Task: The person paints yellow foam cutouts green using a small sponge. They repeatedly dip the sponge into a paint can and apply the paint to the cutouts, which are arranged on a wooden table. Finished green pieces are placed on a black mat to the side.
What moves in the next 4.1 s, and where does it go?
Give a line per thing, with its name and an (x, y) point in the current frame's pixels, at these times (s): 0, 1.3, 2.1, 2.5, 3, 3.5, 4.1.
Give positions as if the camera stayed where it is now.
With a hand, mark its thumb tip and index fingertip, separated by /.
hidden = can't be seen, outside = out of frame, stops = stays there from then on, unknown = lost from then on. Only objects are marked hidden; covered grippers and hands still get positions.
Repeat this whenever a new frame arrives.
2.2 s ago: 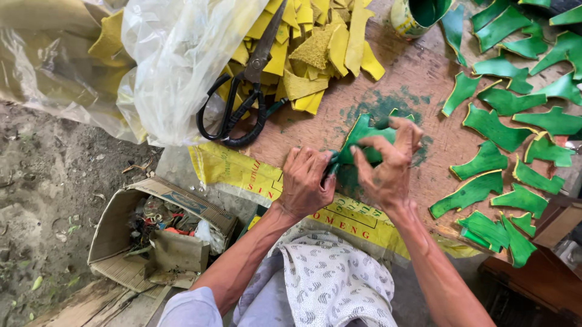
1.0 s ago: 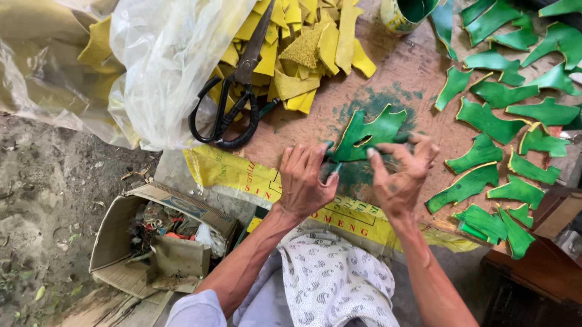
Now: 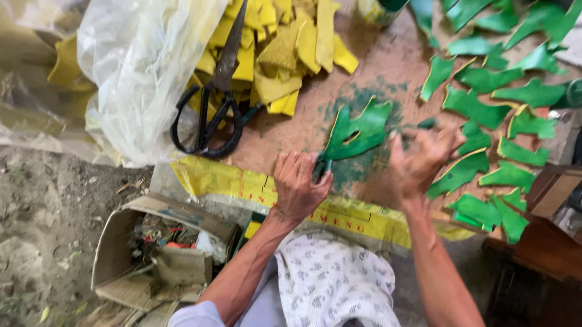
green forked foam cutout with a slot: (357, 132) (354, 145) (350, 146) (350, 148) (350, 146) (347, 148) (342, 139)
small green paint-soaked sponge: (404, 141) (394, 159) (373, 150) (391, 134) (391, 121) (367, 143) (356, 147)
left hand: (329, 167)/(320, 153) (319, 178)/(317, 159) (320, 177)/(317, 159) (318, 179)/(316, 161) (319, 181)/(315, 165) (319, 177)/(315, 159) (321, 174)/(315, 155)
right hand: (385, 139)/(395, 142) (381, 152)/(389, 151) (363, 149)/(372, 148) (376, 128)/(386, 130) (376, 113)/(385, 111) (350, 140)/(359, 138) (341, 146)/(350, 143)

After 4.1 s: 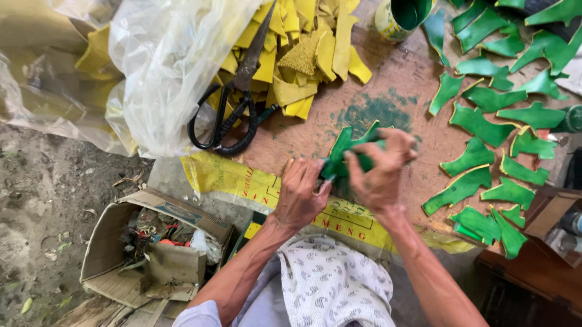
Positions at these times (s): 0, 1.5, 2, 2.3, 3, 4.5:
small green paint-soaked sponge: (363, 160) (375, 146) (345, 173) (341, 174) (355, 157) (357, 150)
left hand: (328, 184)/(325, 164) (326, 186)/(318, 166) (305, 187)/(303, 161) (304, 185)/(302, 160) (306, 185)/(302, 161) (322, 186)/(314, 161)
right hand: (348, 158)/(357, 156) (361, 143)/(369, 140) (332, 172)/(336, 166) (329, 175)/(335, 171) (338, 153)/(346, 148) (337, 146)/(346, 146)

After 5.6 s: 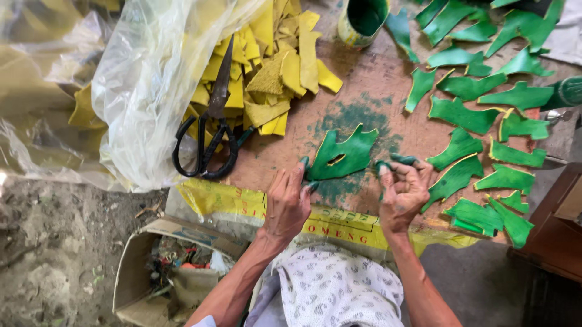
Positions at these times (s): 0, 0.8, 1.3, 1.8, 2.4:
green forked foam cutout with a slot: (343, 154) (377, 151) (410, 158) (409, 156) (413, 146)
small green paint-soaked sponge: (385, 168) (457, 185) (462, 199) (428, 201) (358, 164)
left hand: (305, 191)/(302, 164) (351, 186)/(349, 162) (376, 178)/(378, 153) (370, 174)/(374, 152) outside
right hand: (383, 169)/(388, 166) (452, 183)/(460, 181) (459, 199)/(465, 197) (425, 203)/(433, 200) (352, 166)/(361, 160)

